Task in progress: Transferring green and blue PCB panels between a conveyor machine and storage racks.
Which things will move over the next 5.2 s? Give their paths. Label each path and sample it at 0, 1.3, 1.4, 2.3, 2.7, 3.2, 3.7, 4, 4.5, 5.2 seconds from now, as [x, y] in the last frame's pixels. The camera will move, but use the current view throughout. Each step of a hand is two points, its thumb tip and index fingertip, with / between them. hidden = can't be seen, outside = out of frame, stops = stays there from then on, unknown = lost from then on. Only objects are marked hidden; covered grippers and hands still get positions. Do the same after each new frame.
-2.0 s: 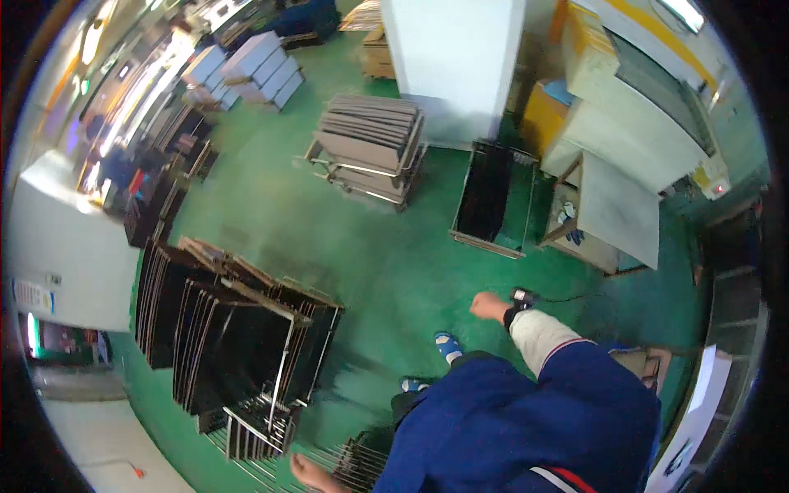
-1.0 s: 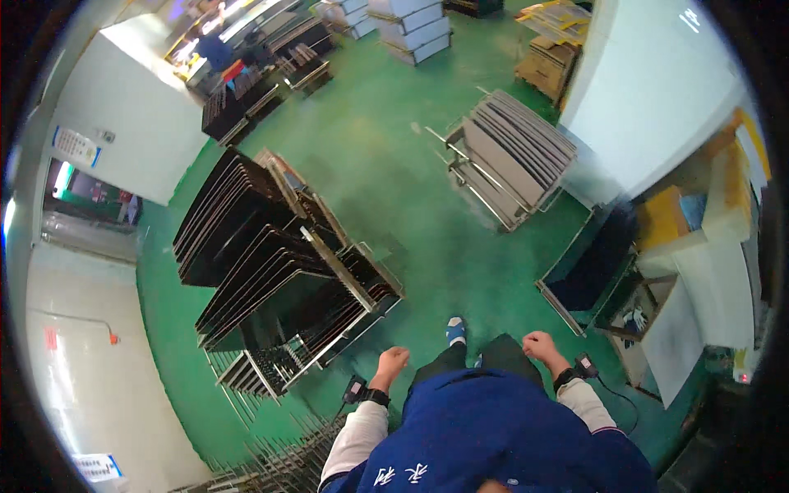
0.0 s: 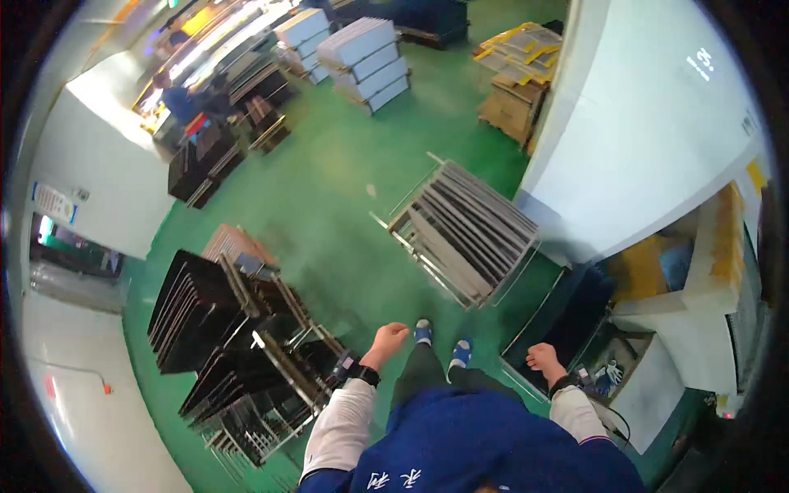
metal wire panel rack: [464, 230] [469, 230] [469, 231] [465, 260] [518, 300] [512, 468] outside [596, 485] [641, 446] [676, 420]
left hand: [407, 332]/[406, 330] [415, 195]/[409, 201] [418, 194]/[414, 202] [414, 202]/[411, 210] [459, 220]/[462, 231] [554, 385]/[545, 384] [606, 437]/[599, 438] [642, 416]/[637, 416] [649, 363]/[644, 369] [666, 382]/[664, 377]
right hand: [530, 350]/[528, 351] [527, 280]/[517, 291] [525, 277]/[518, 288] [518, 331]/[517, 335] [544, 394]/[533, 399] outside outside outside outside [662, 446]/[654, 450]

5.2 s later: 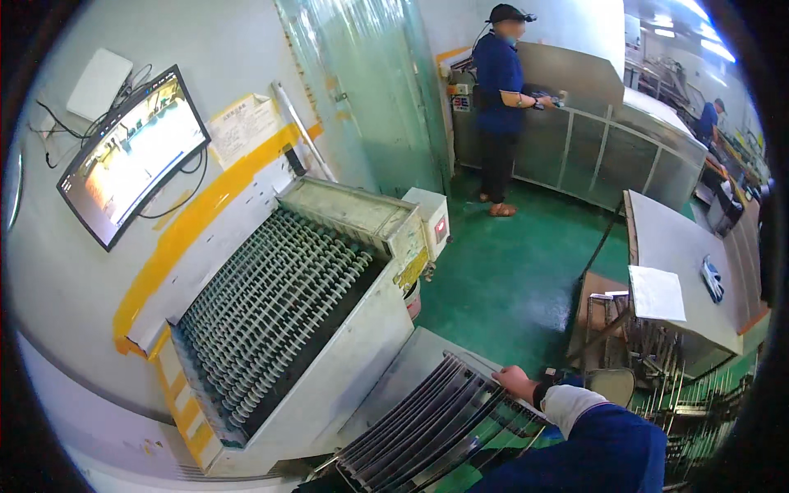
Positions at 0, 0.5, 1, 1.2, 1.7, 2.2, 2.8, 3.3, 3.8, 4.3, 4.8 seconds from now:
metal wire panel rack: [432, 431] [417, 412] [405, 414] stops
blue PCB panel: hidden hidden hidden hidden [420, 439] outside [340, 405] [334, 396] [323, 381] [301, 379] [255, 366]
blue PCB panel: hidden hidden hidden hidden hidden outside [347, 408] [339, 394] [330, 375] [340, 322] [313, 277]
left hand: outside/[358, 492] [354, 473]/[360, 472] outside outside outside outside [364, 487]/[354, 481] [376, 475]/[372, 467] [362, 469]/[356, 460] [327, 459]/[323, 453] [263, 441]/[247, 445]
right hand: [494, 375]/[501, 381] [457, 351]/[466, 355] [462, 386]/[462, 374] [458, 438]/[448, 427] [448, 436]/[448, 432] [474, 466]/[470, 464] [419, 374]/[401, 362] [421, 374]/[413, 385] [408, 346]/[395, 360] [402, 304]/[394, 312] [372, 268]/[374, 257]

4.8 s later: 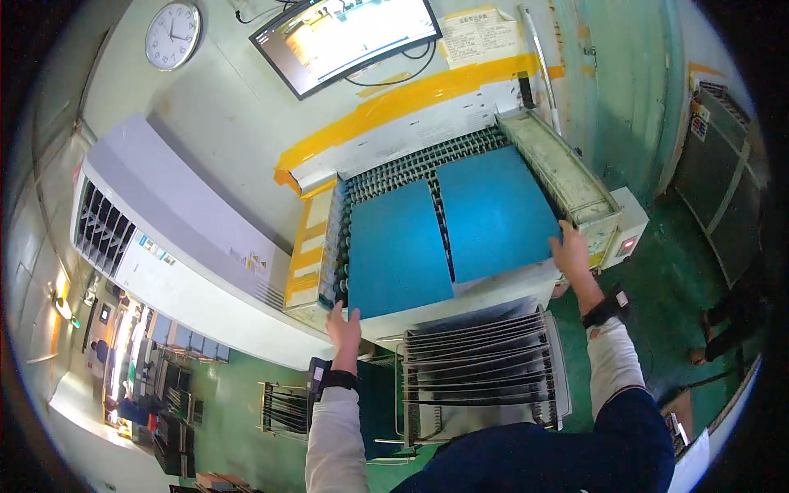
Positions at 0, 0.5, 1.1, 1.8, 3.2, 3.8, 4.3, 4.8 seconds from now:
blue PCB panel: [397, 250] [396, 233] [394, 211] [391, 190] stops
blue PCB panel: [496, 212] [490, 199] [481, 183] [481, 176] [468, 161] stops
left hand: [355, 311]/[340, 305] [414, 284]/[400, 269] [410, 257]/[397, 243] [413, 371]/[408, 363] [433, 439]/[432, 437] [421, 462]/[421, 460] [414, 450]/[418, 449] [383, 423]/[414, 419]
right hand: [551, 238]/[559, 229] [502, 249]/[506, 228] [493, 226]/[497, 207] [491, 217]/[495, 198] [488, 403]/[486, 394] [487, 385]/[493, 377] [484, 392]/[490, 383] [461, 403]/[474, 390]

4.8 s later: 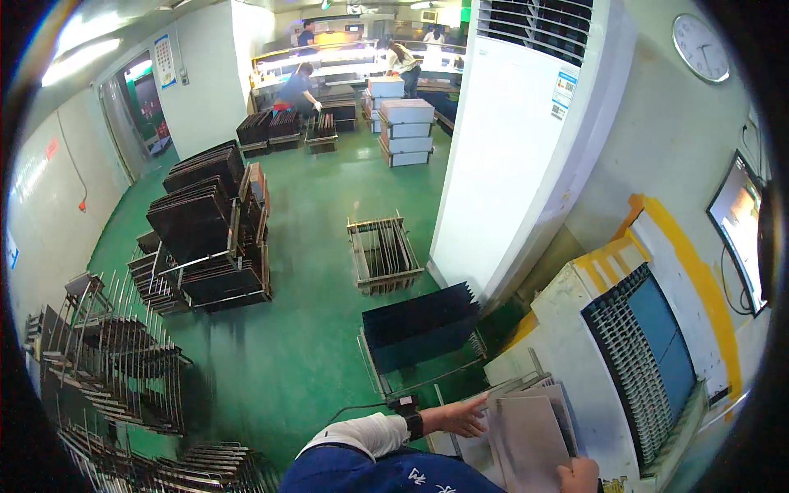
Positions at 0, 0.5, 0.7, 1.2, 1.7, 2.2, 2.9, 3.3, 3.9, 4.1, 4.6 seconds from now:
blue PCB panel: [530, 441] [568, 422] [586, 415] [589, 414] [593, 420] [602, 388] [623, 366] [624, 360] [627, 354] [626, 353] [630, 330]
blue PCB panel: [538, 444] [569, 446] [588, 440] [613, 421] [620, 432] [640, 436] [672, 429] [676, 427] [680, 421] [679, 419] [674, 411]
left hand: [485, 397]/[485, 419] [508, 378]/[517, 390] [516, 381]/[525, 384] [537, 404]/[542, 405] [541, 406]/[545, 408] [555, 389]/[554, 395] [570, 357]/[573, 357] [569, 350]/[572, 350] [574, 342]/[577, 340] [574, 342]/[576, 342] [550, 354]/[554, 356]
right hand: [562, 468]/[570, 471] [616, 464]/[614, 454] [621, 460]/[622, 449] [594, 466]/[609, 453] [587, 485]/[589, 477] outside/[575, 492] [608, 492]/[605, 491] [610, 491]/[608, 489] [618, 481]/[614, 481] [618, 480]/[615, 479] [625, 473]/[621, 473]

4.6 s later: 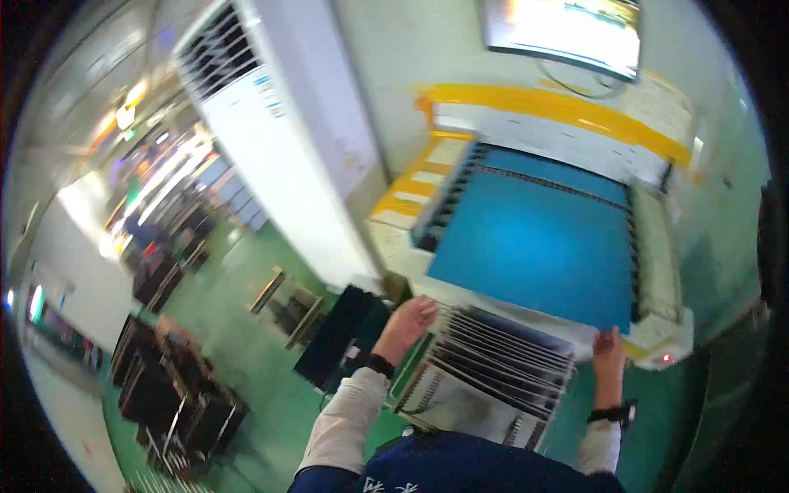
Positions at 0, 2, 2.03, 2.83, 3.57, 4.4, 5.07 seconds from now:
blue PCB panel: [586, 261] [594, 224] stops
left hand: [416, 301]/[425, 299] [329, 435]/[334, 434] [329, 435]/[334, 434] [337, 441]/[342, 441] [346, 444]/[354, 444] [366, 449]/[366, 445] [366, 430]/[370, 431]
right hand: [616, 330]/[611, 333] [498, 404]/[511, 381] [498, 405]/[511, 382] [504, 392]/[515, 375] [488, 405]/[495, 384] [484, 399]/[486, 393] [493, 394]/[497, 390]

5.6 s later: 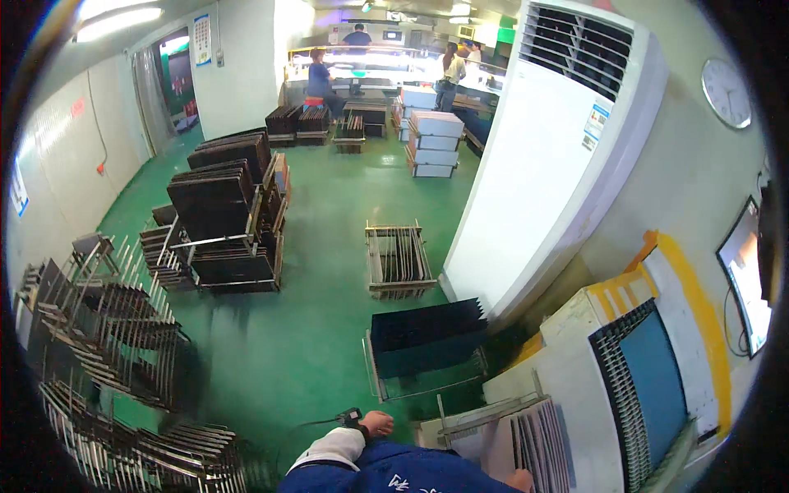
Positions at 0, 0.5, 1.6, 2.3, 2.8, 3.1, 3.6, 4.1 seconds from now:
pair of blue PCB panels: hidden [516, 460] outside outside outside outside [584, 429] [582, 430]
left hand: [387, 415]/[391, 420] [404, 400]/[404, 405] [542, 459]/[531, 469] [551, 482]/[538, 489] [560, 460]/[550, 467] [560, 423]/[564, 416] [537, 373]/[545, 377] [519, 400]/[526, 404]
right hand: [513, 475]/[518, 473] [531, 484]/[537, 483] outside outside outside outside outside/[575, 490] [532, 484]/[527, 484]

